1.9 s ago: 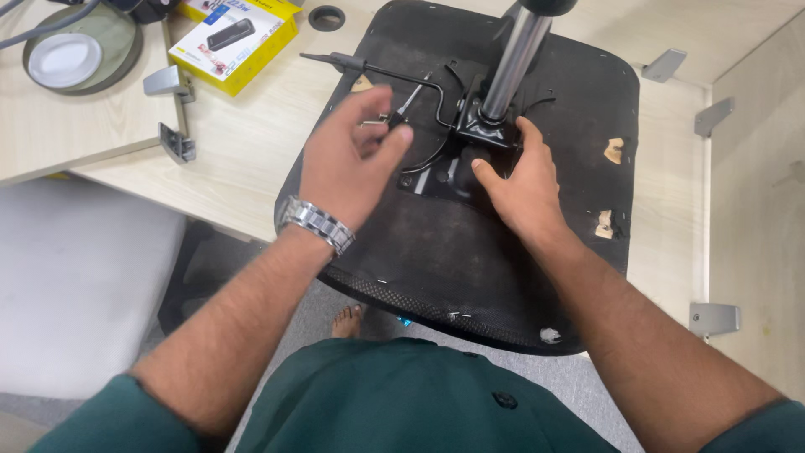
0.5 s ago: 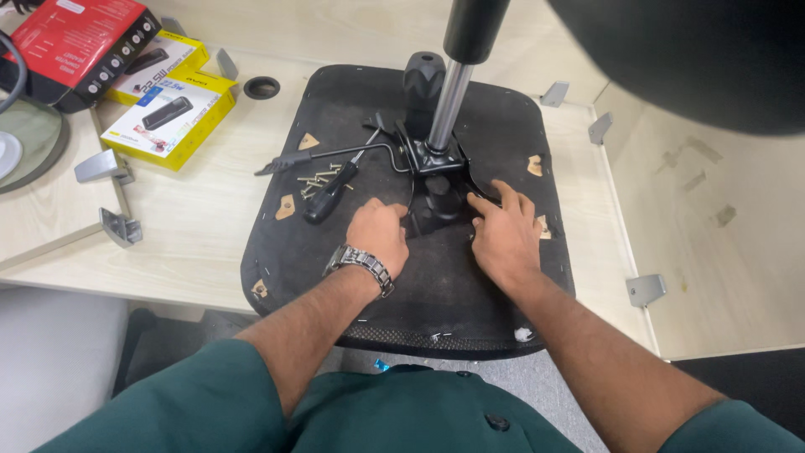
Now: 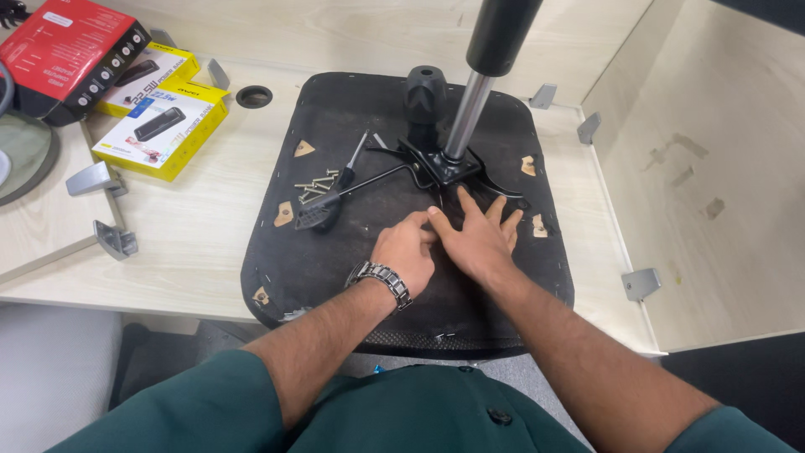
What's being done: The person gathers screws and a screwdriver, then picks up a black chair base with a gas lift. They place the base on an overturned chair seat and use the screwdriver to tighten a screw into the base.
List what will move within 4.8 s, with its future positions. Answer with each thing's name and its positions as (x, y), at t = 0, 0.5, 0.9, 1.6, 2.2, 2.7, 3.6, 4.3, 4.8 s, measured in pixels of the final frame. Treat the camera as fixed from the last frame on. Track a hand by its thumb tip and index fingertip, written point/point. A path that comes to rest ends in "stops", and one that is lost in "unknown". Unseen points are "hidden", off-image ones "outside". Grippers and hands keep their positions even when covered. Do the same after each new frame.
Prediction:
black chair base with gas lift: (450, 164) (459, 161) (465, 161) (472, 158) (470, 156) (476, 156) (479, 157) (464, 156) (459, 162)
black-handled screwdriver: (341, 185) (341, 185) (341, 185) (350, 166) (352, 172) (352, 169) (348, 170) (337, 170) (335, 166)
left hand: (422, 241)/(432, 215) (376, 261)/(394, 247) (323, 268)/(334, 273) (361, 200)/(359, 182) (352, 210)/(356, 186) (347, 210)/(355, 183) (350, 212)/(361, 184) (355, 218)/(357, 184) (348, 216)/(353, 183)
right hand: (431, 213)/(464, 189) (444, 228)/(463, 192) (459, 221)/(467, 187) (476, 215)/(481, 184) (388, 176)/(476, 165) (417, 205)/(460, 156) (473, 204)/(512, 155) (504, 200)/(500, 141) (509, 195)/(490, 148)

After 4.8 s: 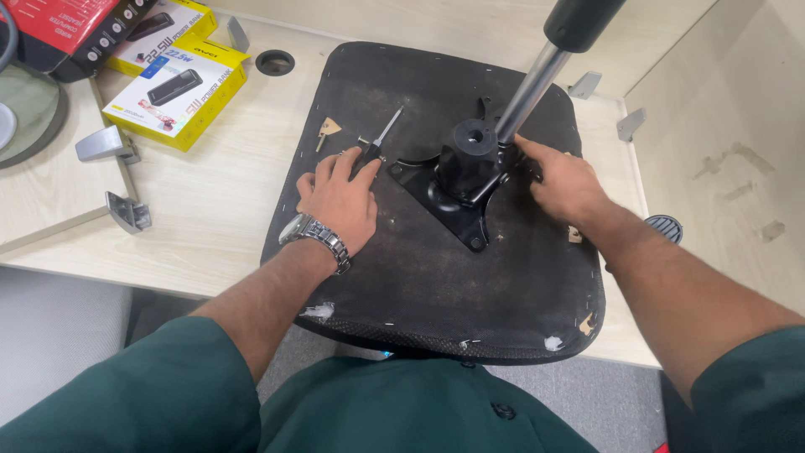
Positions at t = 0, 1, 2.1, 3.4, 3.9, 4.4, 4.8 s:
black chair base with gas lift: (488, 148) (480, 141) (460, 144) stops
left hand: (369, 200)/(376, 165) (414, 189)/(411, 168) (410, 223)/(408, 186) (408, 223)/(405, 186) (407, 222)/(405, 186) (407, 224)/(396, 183) (396, 223)/(389, 186)
right hand: (540, 187)/(523, 134) (441, 224)/(500, 164) (464, 231)/(488, 184) (461, 233)/(486, 190) (460, 235)/(487, 191) (489, 242)/(513, 201) (502, 241)/(516, 220)

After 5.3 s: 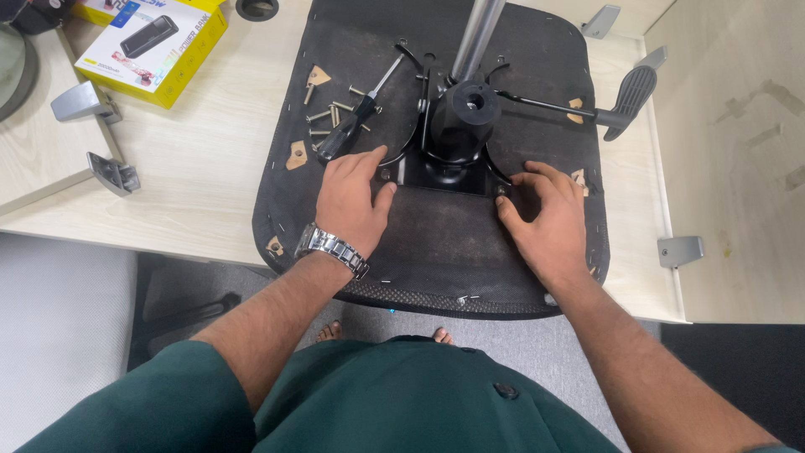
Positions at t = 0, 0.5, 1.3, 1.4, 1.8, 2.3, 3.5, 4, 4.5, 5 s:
black-handled screwdriver: (355, 117) (355, 117) (355, 117) (355, 117) (344, 113) (349, 122) (496, 214) (493, 202) (495, 196) (448, 213)
silver screw: hidden hidden hidden hidden hidden (314, 141) (379, 169) (384, 169) (381, 173) (377, 172)
left hand: (389, 186)/(382, 148) (390, 184)/(382, 148) (317, 205)/(324, 195) (309, 193)/(316, 187) (302, 159)/(301, 141) (309, 146)/(303, 143) (374, 163)/(377, 150) (382, 173)/(389, 156) (379, 172)/(381, 165) (376, 173)/(380, 162)
right hand: (501, 203)/(516, 183) (501, 202)/(514, 183) (354, 193)/(360, 178) (333, 159)/(363, 147) (329, 148)/(375, 131) (343, 163)/(372, 128) (561, 214)/(532, 211) (548, 198)/(529, 189) (538, 191)/(527, 184) (438, 173)/(460, 170)

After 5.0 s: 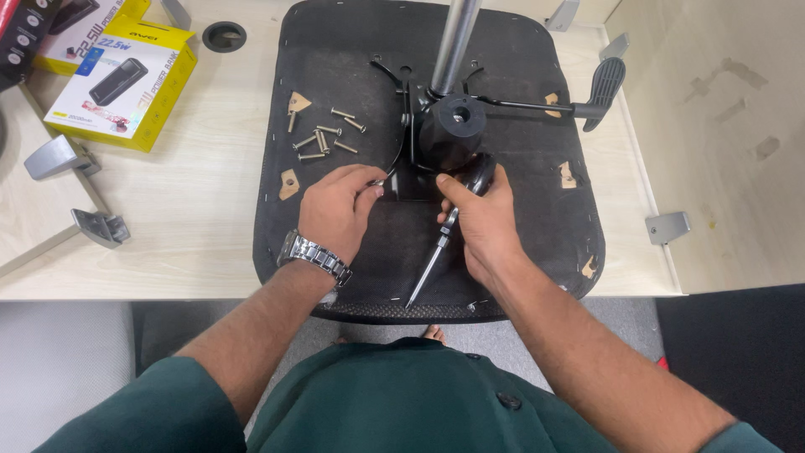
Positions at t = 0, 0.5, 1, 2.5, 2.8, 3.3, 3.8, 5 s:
black chair base with gas lift: (443, 108) (445, 108) (445, 66) stops
black-handled screwdriver: (453, 216) (453, 213) (476, 213) (437, 133) (409, 120) (409, 113) (384, 119) (410, 104)
left hand: (378, 185)/(381, 173) (379, 186)/(383, 175) (387, 193)/(385, 177) (395, 198)/(389, 184) (391, 194)/(389, 180) (392, 192)/(388, 184) (385, 194)/(376, 188) (392, 196)/(386, 184)
right hand: (439, 179)/(459, 173) (437, 164)/(471, 154) (466, 172)/(479, 170) (404, 135)/(433, 93) (357, 145)/(379, 84) (373, 145)/(381, 79) (348, 139)/(377, 100) (366, 131)/(395, 82)

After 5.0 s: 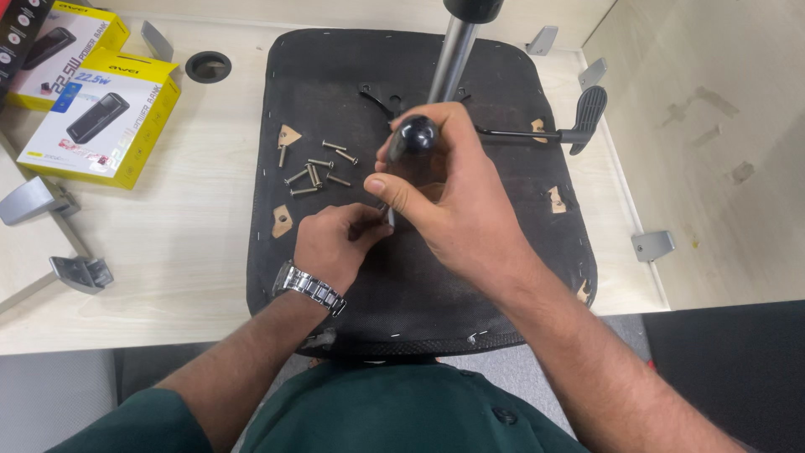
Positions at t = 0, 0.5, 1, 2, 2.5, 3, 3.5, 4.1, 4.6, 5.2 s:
black-handled screwdriver: (410, 151) (392, 159) (397, 161) (396, 156) (377, 168) (395, 160) (395, 170) (396, 147) (397, 142) (376, 156)
right hand: (367, 178)/(394, 129) (352, 181)/(393, 125) (346, 181)/(384, 145) (362, 181)/(374, 135) (368, 206)/(352, 152) (356, 193)/(365, 116) (339, 184)/(387, 158) (360, 163)/(390, 131) (361, 154)/(379, 118) (338, 176)/(362, 137)

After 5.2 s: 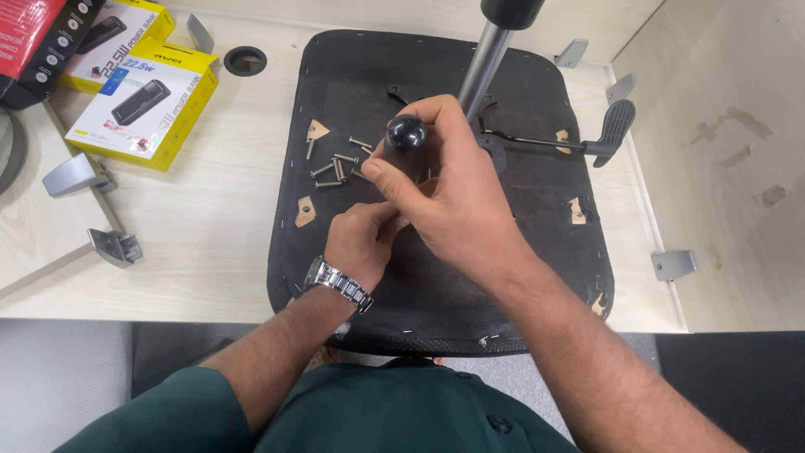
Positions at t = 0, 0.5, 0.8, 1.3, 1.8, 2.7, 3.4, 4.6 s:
black-handled screwdriver: (406, 147) (420, 135) (423, 134) (436, 132) (414, 130) (430, 137) (426, 145) (428, 157)
right hand: (369, 165)/(394, 128) (376, 144)/(411, 119) (406, 162)/(406, 122) (418, 155)/(415, 109) (406, 163)/(400, 114) (386, 153)/(414, 126) (404, 176)/(403, 129) (400, 176)/(419, 139)

